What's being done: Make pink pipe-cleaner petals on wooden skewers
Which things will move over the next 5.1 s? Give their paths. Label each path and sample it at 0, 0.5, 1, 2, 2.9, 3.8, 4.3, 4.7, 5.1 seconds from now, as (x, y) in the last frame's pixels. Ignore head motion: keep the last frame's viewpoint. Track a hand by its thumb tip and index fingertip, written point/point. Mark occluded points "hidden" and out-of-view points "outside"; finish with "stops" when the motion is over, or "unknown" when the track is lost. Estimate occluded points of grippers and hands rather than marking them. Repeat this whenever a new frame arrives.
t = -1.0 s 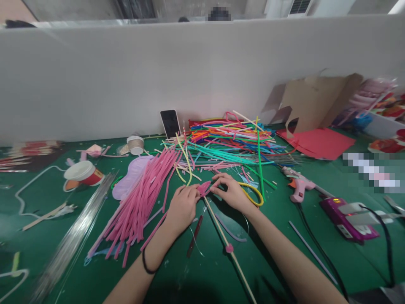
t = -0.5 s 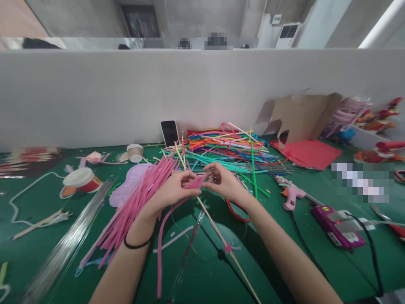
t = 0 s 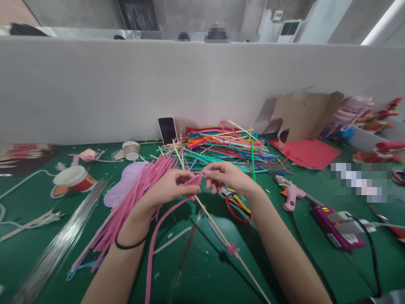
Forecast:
wooden skewer with pink pipe-cleaner petal: (195, 185) (198, 188) (200, 188) (197, 190) (195, 183) (195, 188) (194, 190) (191, 192) (186, 190)
pink pipe cleaner: (156, 230) (161, 232) (176, 239) (162, 236) (163, 230) (171, 234) (165, 245) (171, 248) (162, 248)
left hand: (202, 190)/(198, 190) (206, 193)/(204, 193) (208, 190)/(205, 196) (204, 200)/(201, 194) (201, 187)/(203, 179) (202, 178)/(201, 184) (201, 178)/(203, 186) (202, 181)/(202, 187) (197, 177)/(196, 183)
right hand: (204, 173)/(200, 177) (204, 185)/(205, 183) (204, 182)/(205, 184) (204, 181)/(203, 181) (205, 169)/(208, 178) (204, 173)/(202, 178) (202, 178)/(201, 179) (201, 179)/(202, 179) (197, 177)/(194, 180)

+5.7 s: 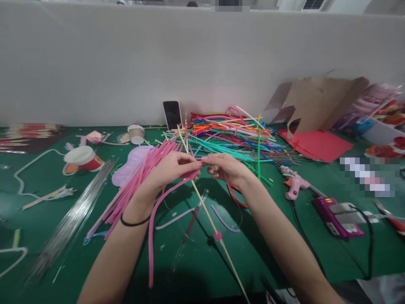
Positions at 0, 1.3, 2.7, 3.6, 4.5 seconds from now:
wooden skewer with pink pipe-cleaner petal: (192, 174) (192, 173) (171, 154) (192, 180) (194, 181)
pink pipe cleaner: (152, 220) (158, 218) (208, 155) (223, 165) (215, 169)
right hand: (201, 160)/(203, 163) (201, 160)/(201, 168) (207, 164)/(208, 158) (220, 167)/(218, 165) (220, 172)/(214, 163)

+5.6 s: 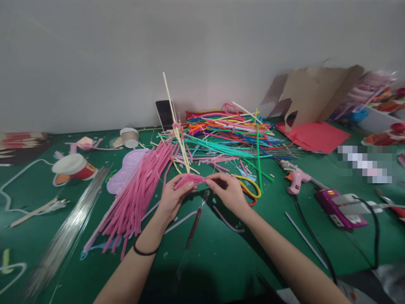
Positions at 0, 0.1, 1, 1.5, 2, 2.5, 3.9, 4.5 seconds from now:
wooden skewer with pink pipe-cleaner petal: (189, 178) (190, 179) (190, 181) (191, 180) (199, 179) (198, 195) (188, 131) (194, 134)
left hand: (195, 184)/(192, 177) (195, 184)/(192, 178) (190, 179)/(192, 177) (193, 183)/(192, 179) (200, 190)/(199, 175) (198, 190)/(201, 183) (203, 138)/(201, 136) (207, 142)/(203, 136)
right hand: (208, 182)/(205, 181) (208, 182)/(206, 183) (206, 185)/(205, 186) (207, 183)/(206, 185) (210, 176)/(210, 178) (208, 181)/(207, 182) (205, 128)/(195, 113) (211, 128)/(203, 125)

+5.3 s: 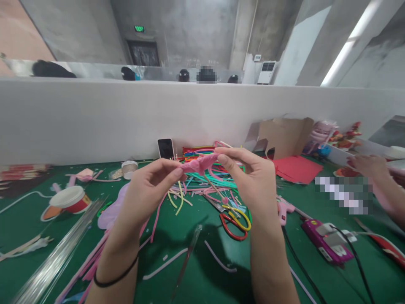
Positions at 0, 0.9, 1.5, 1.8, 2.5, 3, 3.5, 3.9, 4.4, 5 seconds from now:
wooden skewer with pink pipe-cleaner petal: (199, 164) (181, 173) (184, 174) (187, 178) (192, 147) (160, 165) (140, 161) (146, 165) (150, 169) (176, 167)
scissors with red and yellow handles: (232, 218) (232, 218) (232, 218) (232, 218) (232, 218) (232, 218) (222, 209) (225, 214) (228, 205) (220, 209)
left hand: (185, 172)/(186, 169) (166, 159)/(170, 174) (178, 170)/(178, 177) (185, 172)/(183, 182) (179, 161)/(193, 153) (159, 156)/(170, 149) (136, 152)/(148, 153) (141, 161)/(148, 156) (147, 166)/(150, 160) (172, 157)/(183, 161)
right hand: (221, 157)/(216, 150) (196, 165)/(196, 178) (195, 168)/(195, 182) (191, 172)/(191, 180) (209, 165)/(203, 155) (225, 174)/(219, 167) (224, 212)/(223, 205) (225, 215)/(227, 209) (219, 206)/(224, 195) (207, 222)/(218, 194)

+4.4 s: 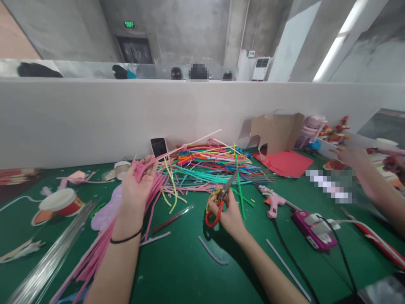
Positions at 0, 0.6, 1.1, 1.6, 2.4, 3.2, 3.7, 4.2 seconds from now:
wooden skewer with pink pipe-cleaner petal: (141, 169) (165, 166) (181, 172) (184, 176) stops
scissors with red and yellow handles: (219, 202) (212, 206) (206, 209) (206, 209) (203, 211) (202, 213) (202, 215) (204, 217)
left hand: (138, 166)/(140, 160) (162, 156)/(173, 160) (180, 163)/(191, 166) (182, 166)/(192, 172) (180, 166)/(190, 174) (172, 167)/(186, 176) (169, 168)/(188, 175) (174, 167)/(189, 174)
right hand: (211, 203)/(216, 192) (199, 219)/(209, 191) (201, 214)/(203, 199) (200, 216)/(205, 199) (197, 219)/(201, 202) (194, 223)/(199, 205) (194, 221)/(201, 208) (198, 218)/(203, 215)

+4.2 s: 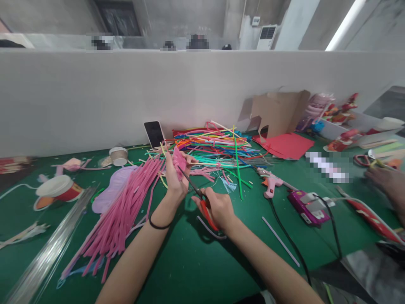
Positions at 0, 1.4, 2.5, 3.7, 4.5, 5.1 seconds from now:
wooden skewer with pink pipe-cleaner petal: (180, 162) (179, 161) (190, 185) (191, 192) (193, 191) (193, 188)
scissors with red and yellow handles: (201, 199) (216, 190) stops
left hand: (168, 150)/(184, 157) (165, 146)/(175, 147) (183, 185)/(189, 187) (191, 191)/(193, 191) (192, 192)/(191, 191) (191, 190)/(192, 187)
right hand: (195, 200)/(201, 197) (200, 188)/(194, 186) (201, 184)/(198, 189) (198, 187)/(199, 194) (197, 188)/(198, 192) (198, 185)/(199, 188)

